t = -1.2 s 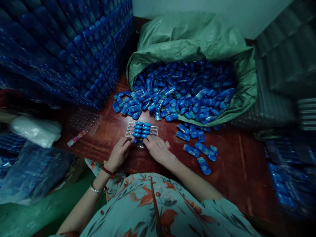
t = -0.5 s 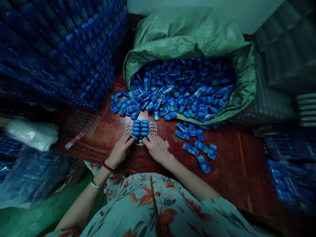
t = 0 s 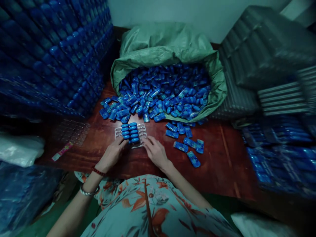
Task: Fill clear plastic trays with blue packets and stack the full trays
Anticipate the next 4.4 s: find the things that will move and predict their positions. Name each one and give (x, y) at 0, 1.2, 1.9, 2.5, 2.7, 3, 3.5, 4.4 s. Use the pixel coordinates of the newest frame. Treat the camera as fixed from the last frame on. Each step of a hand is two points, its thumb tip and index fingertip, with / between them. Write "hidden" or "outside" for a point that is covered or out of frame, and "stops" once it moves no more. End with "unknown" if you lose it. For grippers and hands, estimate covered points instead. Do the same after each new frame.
clear plastic tray: (131, 135) (131, 135) (131, 135) (126, 136) (129, 142) (131, 145) stops
blue packet: hidden (147, 147) (134, 146) (135, 149) (135, 151) stops
blue packet: hidden hidden hidden hidden hidden hidden (140, 119) (138, 129)
left hand: (126, 146)/(130, 143) (123, 152)/(122, 150) (125, 150)/(130, 145) (122, 137)/(117, 126) (123, 139)/(120, 129) (113, 116)/(112, 109) (106, 126)/(104, 123) unknown
right hand: (146, 144)/(141, 138) (151, 149)/(149, 146) (135, 147)/(132, 148) (123, 138)/(122, 125) (130, 139)/(127, 129) (124, 116)/(118, 112) (140, 119)/(138, 117) (139, 129)/(136, 129)

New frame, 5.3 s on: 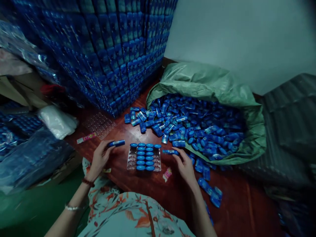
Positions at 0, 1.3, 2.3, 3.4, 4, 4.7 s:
blue packet: (116, 144) (140, 147) (143, 146) (143, 142) stops
blue packet: (170, 152) (163, 151) (164, 153) (164, 150) stops
blue packet: hidden hidden hidden (120, 149) (139, 149) hidden
blue packet: hidden hidden hidden (168, 163) (163, 161) (163, 157)
left hand: (115, 145)/(115, 140) (134, 152)/(139, 151) (139, 150)/(142, 149) (115, 151)/(114, 145) (133, 158)/(141, 155) (146, 143)/(149, 142)
right hand: (174, 153)/(172, 147) (163, 158)/(159, 156) (161, 159)/(158, 155) (167, 166)/(164, 162) (162, 164)/(158, 159) (165, 143)/(166, 135)

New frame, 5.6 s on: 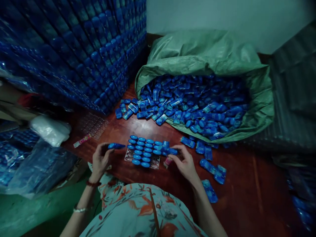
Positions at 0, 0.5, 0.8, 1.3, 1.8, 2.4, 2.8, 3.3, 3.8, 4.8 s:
blue packet: (116, 146) (126, 150) (127, 147) (126, 147) (126, 145) hidden hidden hidden (128, 151) (128, 151)
blue packet: (170, 151) (154, 157) (153, 157) (150, 153) (151, 153) stops
blue packet: (165, 145) (164, 146) (164, 146) (164, 146) (164, 146) (164, 146) (162, 145) (165, 155) (166, 157) (154, 156)
blue packet: hidden hidden hidden hidden hidden hidden hidden hidden (126, 122) (128, 152)
left hand: (112, 147)/(110, 143) (121, 153)/(128, 148) (122, 150)/(129, 146) (122, 149)/(128, 147) (124, 150)/(131, 145) (133, 140)/(139, 131) (132, 139)/(135, 128) (163, 124)/(166, 118) (128, 125)/(129, 122) (124, 158)/(131, 152)
right hand: (170, 152)/(171, 147) (161, 161)/(157, 157) (157, 160)/(153, 158) (158, 155)/(153, 152) (154, 152)/(151, 154) (155, 152)/(152, 152) (161, 149)/(158, 144) (163, 148)/(171, 142) (166, 158)/(170, 158) (160, 159)/(156, 157)

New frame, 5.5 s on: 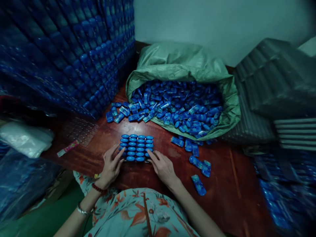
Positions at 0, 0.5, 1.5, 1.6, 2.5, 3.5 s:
blue packet: hidden hidden (133, 121) (135, 119) (108, 158) (121, 165)
blue packet: hidden hidden (145, 126) (146, 127) (168, 162) (153, 163)
left hand: (122, 157)/(125, 147) (136, 146)/(136, 134) (133, 122)/(129, 120) (133, 121)/(129, 119) (108, 162)/(106, 155) (110, 168)/(117, 161)
right hand: (153, 158)/(148, 150) (149, 120)/(145, 115) (160, 132)/(157, 131) (156, 127)/(152, 126) (170, 167)/(169, 159) (159, 164)/(154, 159)

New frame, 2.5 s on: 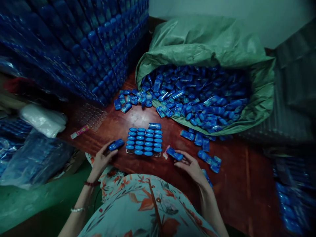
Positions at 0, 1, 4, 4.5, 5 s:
clear plastic tray: (144, 142) (144, 142) hidden (120, 139) (122, 150)
blue packet: (116, 145) (127, 152) hidden hidden hidden
blue packet: (174, 154) (159, 153) hidden hidden hidden
left hand: (115, 148)/(113, 142) (117, 154)/(124, 149) unknown
right hand: (177, 160)/(175, 152) (165, 155)/(160, 150) unknown

